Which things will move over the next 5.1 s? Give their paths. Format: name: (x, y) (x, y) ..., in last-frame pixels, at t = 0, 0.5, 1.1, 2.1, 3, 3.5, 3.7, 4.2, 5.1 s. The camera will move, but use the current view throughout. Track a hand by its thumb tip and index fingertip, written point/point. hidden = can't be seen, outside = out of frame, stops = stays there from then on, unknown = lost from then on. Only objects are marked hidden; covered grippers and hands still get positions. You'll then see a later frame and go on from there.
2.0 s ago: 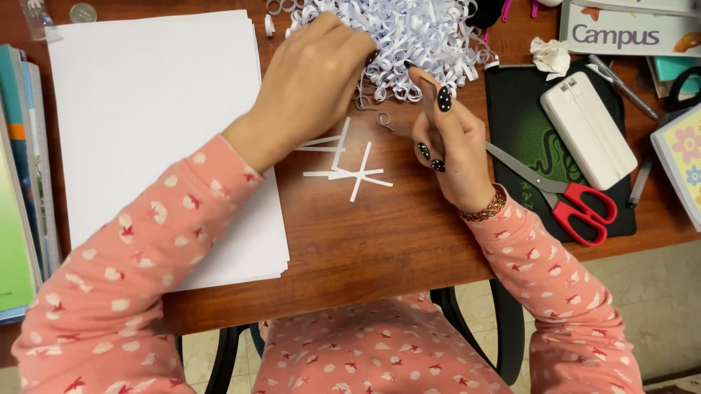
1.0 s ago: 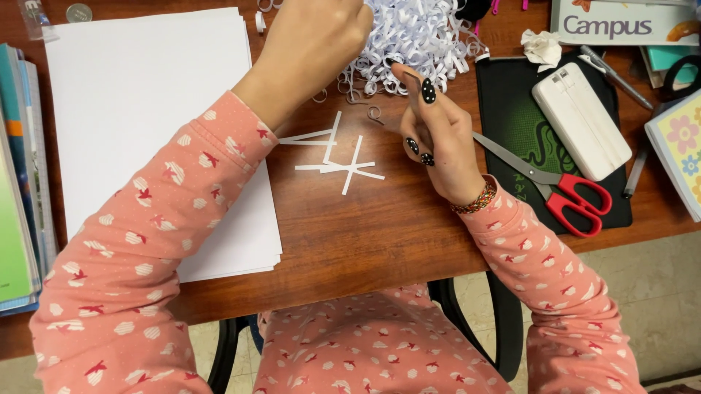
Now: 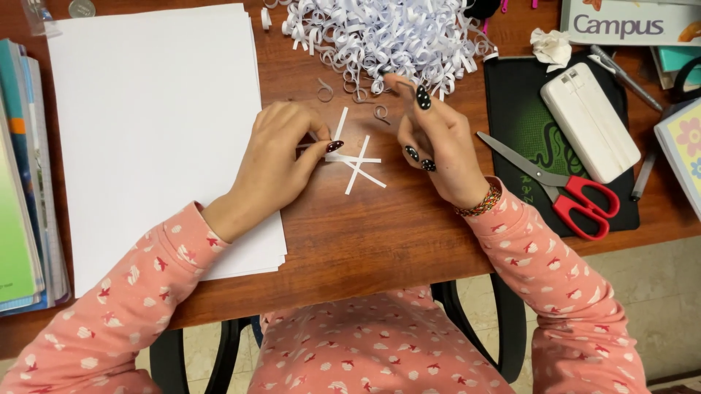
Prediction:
clear plastic ruler: (405, 107) (387, 139) (396, 121) (427, 91) (368, 148) (375, 137) (367, 149) (370, 147) (431, 94)
white paper strip: (311, 146) (364, 134) (367, 115) (362, 144) (355, 125) (348, 117) (350, 132) (353, 129) hidden
left hand: (330, 141)/(323, 143) (367, 135)/(344, 63) (349, 135)/(356, 132) (348, 142)/(359, 146) (338, 132)/(349, 139) (334, 127)/(346, 133) (343, 137)/(351, 144) (340, 137)/(350, 144) (357, 33)/(364, 34)
right hand: (416, 99)/(385, 79) (404, 125)/(352, 116) (415, 105)/(372, 92) (436, 84)/(405, 61) (383, 141)/(357, 123) (390, 128)/(361, 105) (379, 141)/(353, 121) (380, 142)/(352, 120) (442, 83)/(413, 56)

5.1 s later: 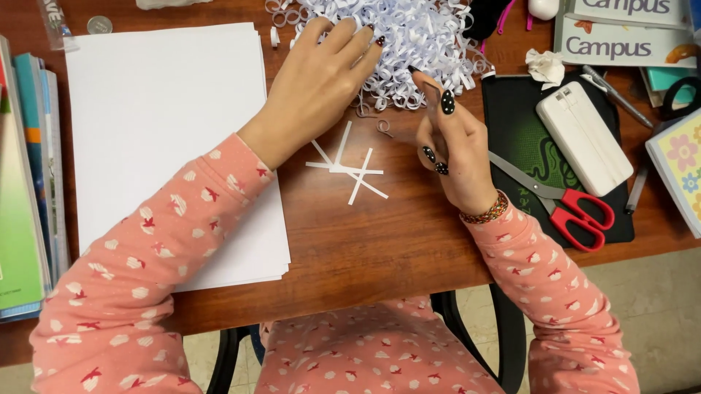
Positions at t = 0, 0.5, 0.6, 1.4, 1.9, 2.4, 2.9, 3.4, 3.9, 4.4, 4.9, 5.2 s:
clear plastic ruler: (430, 111) (432, 113) (428, 113) (426, 120) (423, 120) (389, 150) (405, 131) (400, 138) (376, 153) (379, 152) (420, 113) (375, 151)
white paper strip: (357, 171) (357, 171) (370, 172) (383, 246) (384, 269) (365, 146) (380, 129) (380, 117) (369, 146) (366, 139) stops
left hand: (360, 53)/(367, 54) (363, 207)/(367, 164) (369, 238)/(370, 186) (397, 294)/(411, 271) (398, 311)/(405, 302) (358, 152)/(359, 74) (360, 145)/(370, 126) (354, 144)/(358, 143) (358, 149)/(363, 152) (352, 142)/(359, 142) (350, 142)/(357, 146) (356, 142)/(361, 148)
right hand: (441, 101)/(413, 75) (441, 103)/(414, 73) (437, 104)/(409, 76) (434, 114)/(405, 83) (432, 116)/(403, 84) (403, 143)/(366, 117) (424, 117)/(389, 100) (416, 126)/(383, 99) (390, 146)/(365, 130) (393, 144)/(368, 122) (430, 103)/(403, 80) (389, 145)/(365, 125)

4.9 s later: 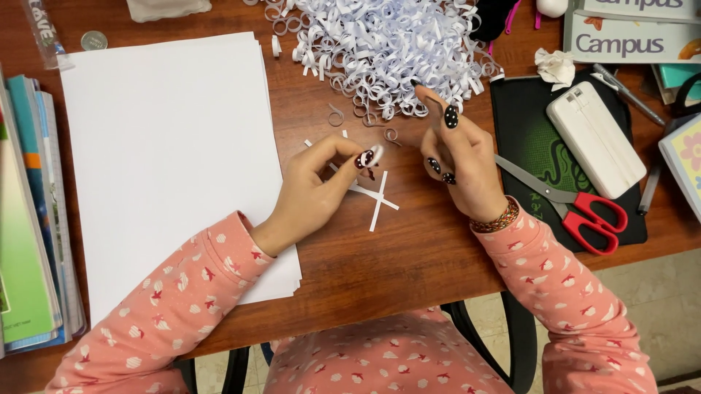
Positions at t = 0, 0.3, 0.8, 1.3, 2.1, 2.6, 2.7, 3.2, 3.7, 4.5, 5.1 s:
clear plastic ruler: (433, 124) (387, 163) (394, 159) (428, 130) (450, 117) (466, 117) (464, 120) (452, 126) (452, 127) (446, 133) (404, 174)
white paper strip: (378, 201) (378, 201) (378, 201) (378, 201) (378, 201) (378, 201) (381, 205) (397, 222) (417, 250) (402, 304) (368, 110)
white paper strip: (376, 196) (376, 196) (376, 196) (376, 196) (376, 196) (376, 196) (376, 196) (391, 208) (390, 217) stops
left hand: (362, 157)/(369, 161) (367, 157)/(373, 162) (361, 153)/(367, 157) (363, 157)/(369, 163) (359, 122)/(370, 120) (365, 154)/(384, 136) (384, 219)/(387, 185) (396, 270)/(394, 218) (408, 321)/(411, 265) (380, 330)/(388, 322) (342, 145)/(343, 140)
right hand: (443, 114)/(413, 89) (402, 158)/(375, 136) (412, 150)/(381, 129) (439, 118)/(409, 92) (462, 109)/(432, 78) (479, 112)/(446, 79) (477, 114)/(442, 81) (466, 122)/(431, 88) (466, 124)/(430, 88) (458, 131)/(423, 96) (425, 177)/(384, 125)

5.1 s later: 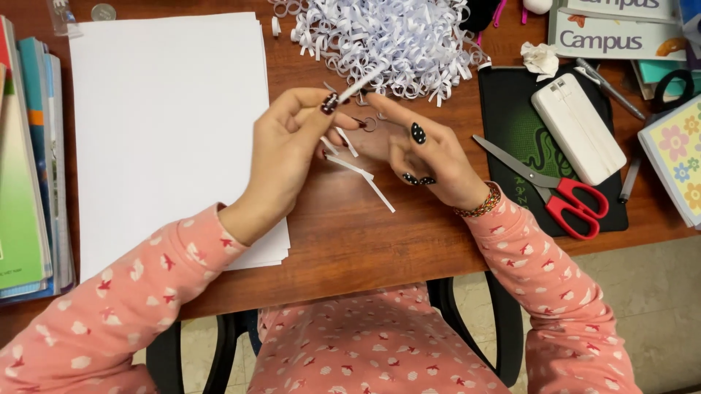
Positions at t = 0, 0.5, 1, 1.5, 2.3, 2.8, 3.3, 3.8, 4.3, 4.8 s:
clear plastic ruler: (390, 138) (400, 117) (388, 125) (385, 134) (384, 128) (422, 99) (396, 108) (375, 133) (430, 88) (436, 91)
white paper strip: (359, 83) (385, 107) (383, 121) (394, 128) (369, 121) (376, 123) (383, 111) (368, 124) (378, 109) hidden
left hand: (332, 109)/(334, 106) (368, 118)/(372, 120) (369, 130)/(376, 131) (370, 133)/(376, 136) (355, 116)/(369, 125) (358, 124)/(370, 135) (363, 132)/(373, 142) (358, 121)/(366, 134) (356, 108)/(369, 109) (329, 58)/(355, 28)
right hand: (408, 135)/(373, 94) (420, 105)/(387, 90) (397, 121)/(369, 111) (397, 124)/(365, 122) (400, 121)/(375, 103) (429, 87)/(407, 65) (405, 107)/(387, 89) (393, 131)/(366, 108) (436, 74)/(412, 62) (442, 78)/(414, 71)

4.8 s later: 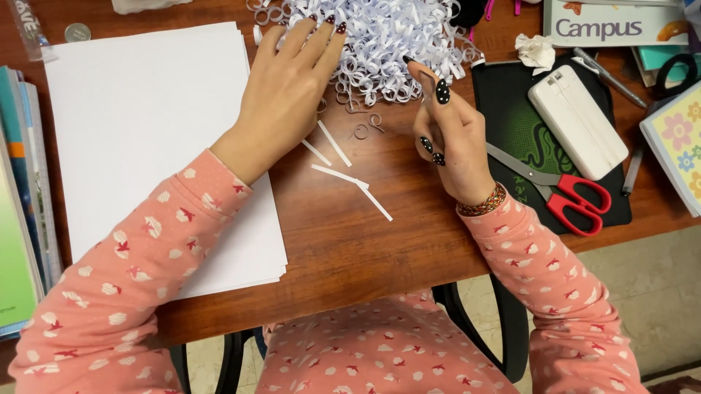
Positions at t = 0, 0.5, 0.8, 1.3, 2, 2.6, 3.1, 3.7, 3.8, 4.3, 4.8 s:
clear plastic ruler: (426, 101) (427, 103) (425, 106) (426, 105) (382, 135) (394, 121) (379, 138) (419, 102) (388, 126) (417, 100) (407, 107)
white paper strip: (375, 201) (374, 207) (390, 238) (393, 274) (366, 135) (376, 118) (370, 129) (366, 131) (359, 119) (369, 132) (378, 147)
left hand: (314, 68)/(338, 36) (397, 284)/(386, 221) (405, 307)/(404, 239) (395, 304)/(402, 292) (352, 150)/(358, 105) (353, 133)/(359, 131) (358, 139)/(363, 142) (354, 137)/(357, 142) (347, 129)/(355, 132) (354, 138)/(359, 141) (359, 147)/(364, 150)
right hand: (431, 89)/(402, 79) (434, 94)/(406, 73) (432, 97)/(401, 74) (434, 98)/(404, 69) (395, 133)/(366, 96) (412, 109)/(378, 94) (394, 127)/(363, 112) (425, 90)/(399, 72) (407, 114)/(378, 96) (425, 91)/(399, 73) (412, 99)/(389, 81)

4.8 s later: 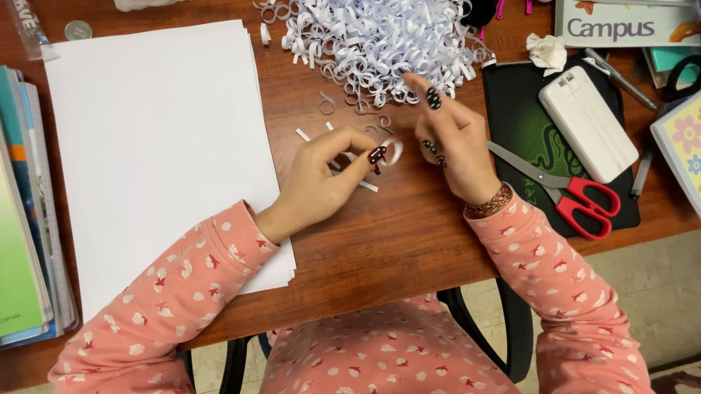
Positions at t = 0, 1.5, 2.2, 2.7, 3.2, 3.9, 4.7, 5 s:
clear plastic ruler: (421, 109) (448, 105) (444, 115) (441, 122) (382, 166) (383, 156) (439, 124) (408, 140)
white paper strip: (363, 184) (351, 179) (372, 254) (376, 280) (352, 215) (354, 184) (393, 123) (393, 131)
left hand: (372, 151)/(377, 154) (385, 240)/(374, 187) (394, 318)/(396, 285) (390, 315)/(394, 308) (347, 175)/(356, 120) (365, 144)/(364, 44) (365, 136)/(365, 152) (370, 142)/(381, 151)
right hand: (426, 102)/(401, 82) (462, 97)/(427, 68) (454, 109)/(417, 77) (449, 119)/(412, 84) (401, 157)/(355, 142) (399, 149)/(369, 125) (442, 123)/(405, 81) (420, 133)/(383, 104)

